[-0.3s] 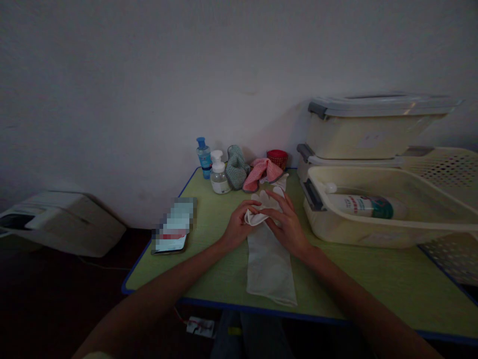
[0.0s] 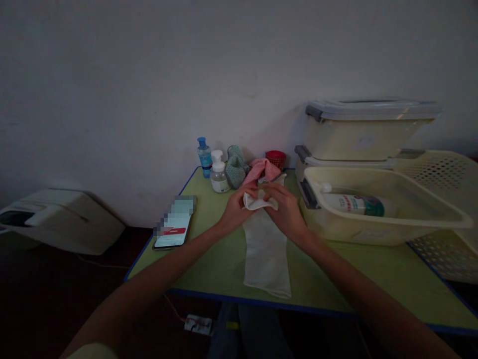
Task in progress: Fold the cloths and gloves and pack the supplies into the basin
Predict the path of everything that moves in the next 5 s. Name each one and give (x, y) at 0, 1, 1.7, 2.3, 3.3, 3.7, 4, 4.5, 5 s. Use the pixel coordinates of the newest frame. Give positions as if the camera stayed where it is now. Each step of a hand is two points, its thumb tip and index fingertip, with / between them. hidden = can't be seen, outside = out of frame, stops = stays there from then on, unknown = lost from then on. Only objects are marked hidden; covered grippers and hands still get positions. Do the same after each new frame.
white rubber glove: (259, 202) (263, 170) (263, 175) (271, 202) (265, 237) stops
left hand: (266, 206)/(258, 199) (253, 131)/(243, 133) (256, 128)/(255, 130) (255, 194)/(255, 196) (250, 279)/(255, 283) (250, 274)/(257, 282) (245, 275)/(253, 273) (245, 282)/(250, 277) (246, 276)/(252, 277)
right hand: (264, 203)/(262, 203) (287, 127)/(296, 137) (289, 131)/(293, 138) (296, 204)/(297, 204) (296, 287)/(289, 296) (301, 293)/(280, 297) (295, 291)/(281, 294) (291, 292)/(282, 293) (290, 288)/(281, 294)

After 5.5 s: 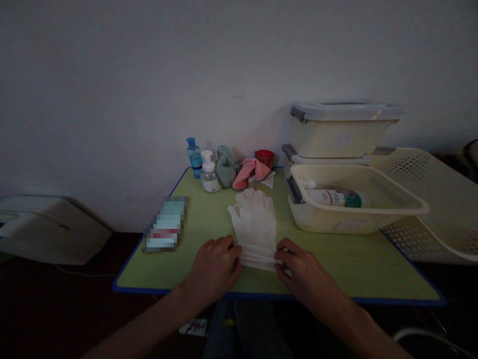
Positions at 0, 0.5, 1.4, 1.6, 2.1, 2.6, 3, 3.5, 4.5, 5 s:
white rubber glove: (255, 228) (254, 204) (255, 167) (256, 169) (253, 176) (258, 175) (258, 173) (260, 174) (257, 174) (257, 138)
white rubber glove: (255, 231) (254, 208) (256, 170) (256, 171) (254, 178) (259, 177) (259, 176) (261, 177) (257, 176) (258, 141)
left hand: (234, 256)/(239, 256) (234, 193)/(236, 193) (231, 114)/(239, 116) (227, 121)/(237, 122) (236, 128)/(240, 124) (236, 130)/(241, 126) (238, 127)/(243, 120) (242, 130)/(245, 132) (246, 130)/(248, 121) (239, 94)/(239, 88)
right hand: (281, 260)/(274, 267) (277, 195)/(275, 198) (279, 111)/(282, 107) (280, 120)/(277, 114) (276, 130)/(276, 126) (272, 125)/(281, 121) (273, 129)/(280, 129) (273, 129)/(282, 129) (279, 132)/(277, 124) (280, 94)/(286, 91)

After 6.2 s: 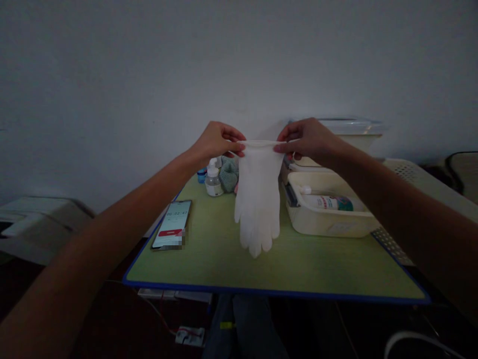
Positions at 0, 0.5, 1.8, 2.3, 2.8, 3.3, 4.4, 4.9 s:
white rubber glove: (258, 195) (260, 208) (257, 239) (257, 232) stops
white rubber glove: (259, 197) (261, 210) (258, 241) hidden hidden hidden hidden hidden
left hand: (245, 146)/(245, 139) (241, 219)/(245, 219) (235, 279)/(239, 285) (272, 265)/(274, 254) (280, 284)/(280, 245) (279, 280)/(280, 244) stops
right hand: (274, 148)/(281, 143) (278, 224)/(271, 227) (276, 293)/(265, 290) (265, 222)/(259, 225) (251, 212)/(247, 213) (247, 217)/(243, 201) (245, 207)/(244, 209) (241, 206)/(239, 206)

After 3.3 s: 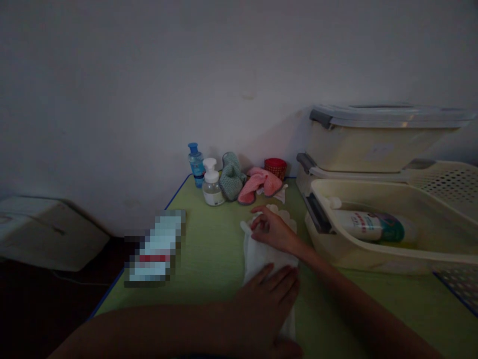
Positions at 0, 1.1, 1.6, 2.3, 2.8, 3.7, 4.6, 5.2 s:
right hand: (254, 236)/(249, 215) (251, 220)/(249, 223) (246, 219)/(244, 220) (241, 223)/(241, 225) (247, 216)/(250, 217) (245, 220)/(248, 219) (244, 220)/(246, 221) (243, 223)/(246, 225)

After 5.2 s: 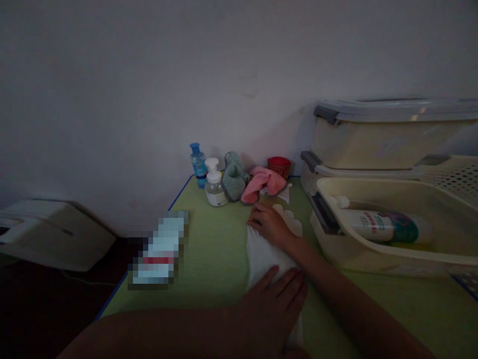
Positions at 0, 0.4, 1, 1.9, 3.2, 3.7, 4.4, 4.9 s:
white rubber glove: (269, 260) (269, 260) (270, 264) (270, 284) stops
left hand: outside/(309, 286) outside/(310, 287) outside/(310, 288) (250, 221)/(250, 214) (253, 219)/(254, 220) stops
right hand: (247, 223)/(250, 226) (249, 232)/(251, 228) (249, 237)/(250, 223) (264, 247)/(259, 249) (255, 268)/(249, 264) (255, 267)/(249, 265) (255, 271)/(248, 267) (254, 273)/(248, 269)

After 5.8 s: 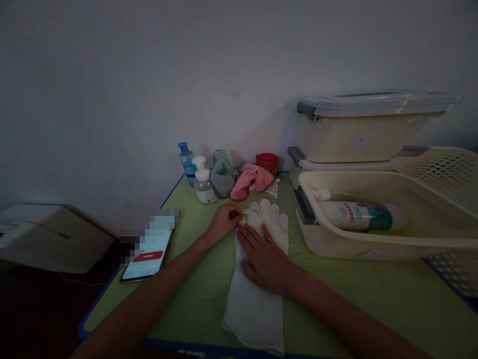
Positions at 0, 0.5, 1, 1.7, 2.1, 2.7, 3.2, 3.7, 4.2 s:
left hand: (241, 216)/(242, 217) (244, 210)/(248, 201) (255, 206)/(254, 204) (255, 203)/(256, 203) (255, 201)/(257, 202) (252, 201)/(259, 195) (252, 197)/(254, 192) (254, 202)/(255, 203) (252, 200)/(253, 201)

